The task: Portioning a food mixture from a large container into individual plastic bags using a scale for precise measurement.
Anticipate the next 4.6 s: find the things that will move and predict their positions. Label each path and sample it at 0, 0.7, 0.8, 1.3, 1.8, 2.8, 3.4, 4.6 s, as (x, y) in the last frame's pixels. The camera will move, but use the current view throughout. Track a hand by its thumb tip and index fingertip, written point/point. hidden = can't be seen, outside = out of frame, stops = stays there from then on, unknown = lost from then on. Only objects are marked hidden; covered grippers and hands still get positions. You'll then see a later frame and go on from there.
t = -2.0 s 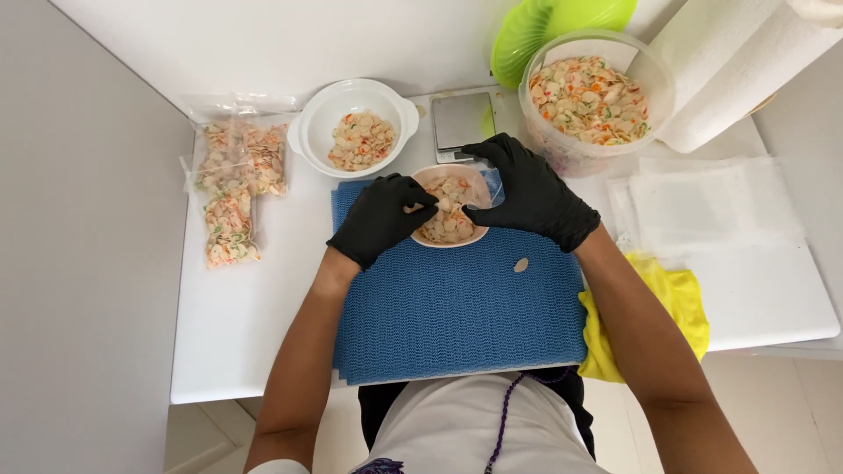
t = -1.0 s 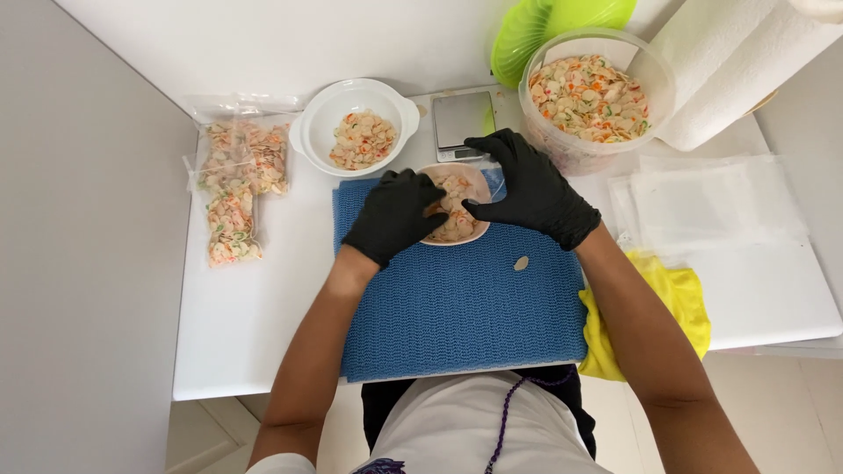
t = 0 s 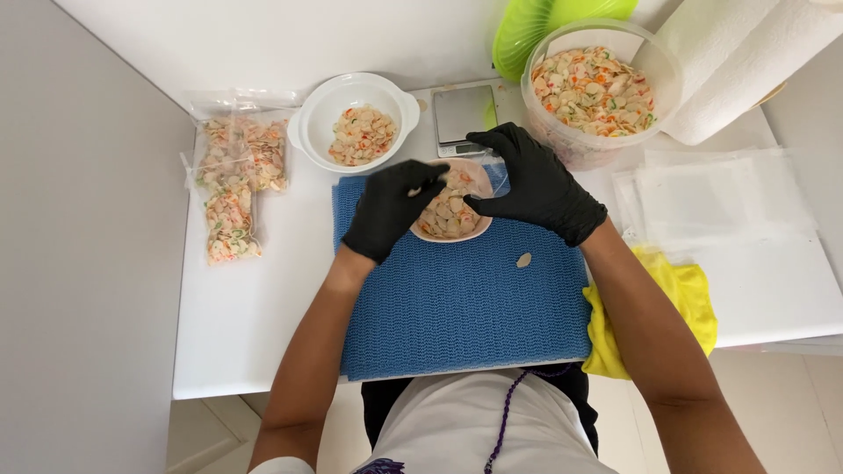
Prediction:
left hand: (448, 183)/(449, 172) (453, 201)/(449, 195) (445, 192)/(448, 190) (451, 199)/(445, 177) (442, 186)/(445, 181) (453, 205)/(444, 201) (453, 192)/(447, 173) (475, 181)/(471, 158)

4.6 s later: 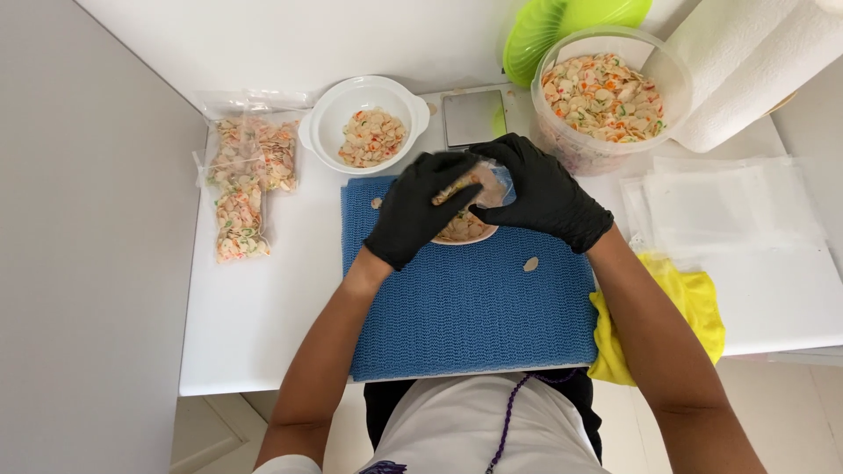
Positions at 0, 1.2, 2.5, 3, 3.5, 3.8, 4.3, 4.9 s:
left hand: (484, 184)/(480, 161) (441, 174)/(442, 170) (419, 181)/(421, 164) (454, 211)/(450, 207) (447, 208)/(443, 201) (447, 171)/(451, 161) (469, 211)/(455, 192) (456, 171)/(450, 162)
right hand: (468, 212)/(476, 148) (471, 205)/(479, 141) (473, 205)/(485, 121) (470, 203)/(480, 126) stops

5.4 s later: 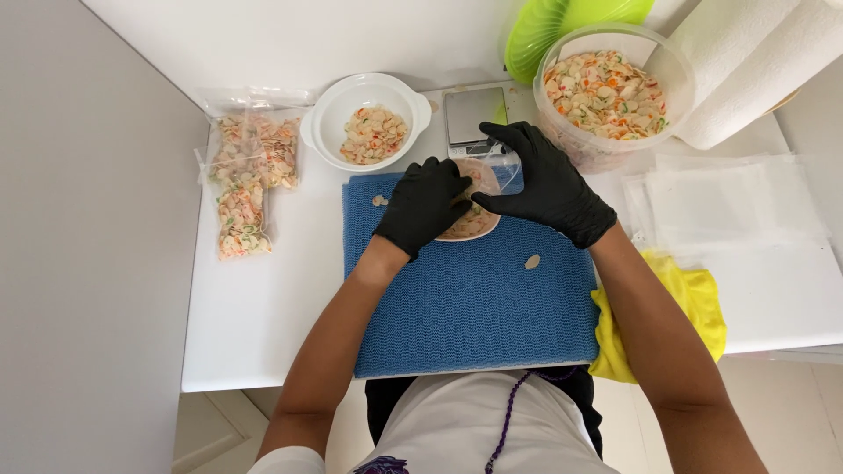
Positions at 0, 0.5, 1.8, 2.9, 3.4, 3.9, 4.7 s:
clear plastic bag: (495, 174) (496, 174) (495, 176) (496, 175) (495, 176) (493, 177) (535, 174)
left hand: (473, 200)/(466, 186) (447, 161)/(444, 166) (466, 163)/(484, 144) (447, 184)/(445, 169) (444, 195)/(452, 184) (457, 172)/(455, 156) (491, 209)/(461, 105)
right hand: (473, 200)/(482, 127) (475, 200)/(483, 125) (472, 198)/(479, 127) (475, 202)/(482, 128) (472, 203)/(481, 130) (473, 201)/(482, 129) (503, 173)/(519, 98)

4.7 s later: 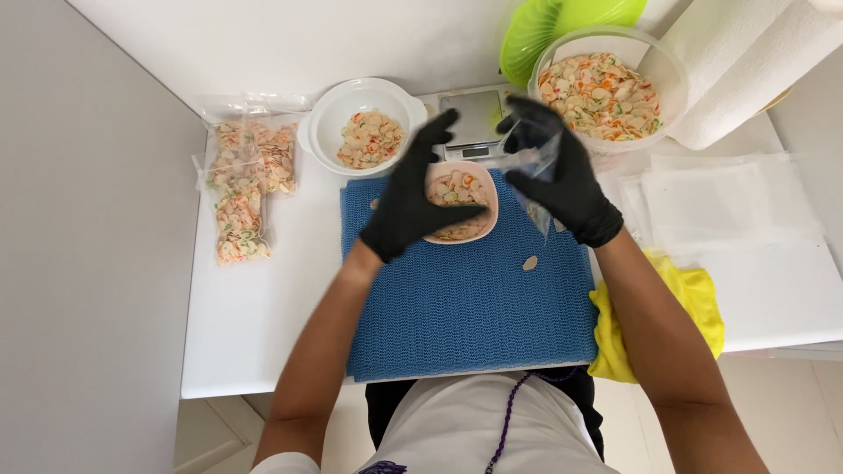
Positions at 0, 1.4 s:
clear plastic bag: (529, 176) (484, 182)
left hand: (486, 211)/(455, 109) (450, 202)/(445, 193)
right hand: (498, 175)/(512, 101) (464, 207)/(467, 134)

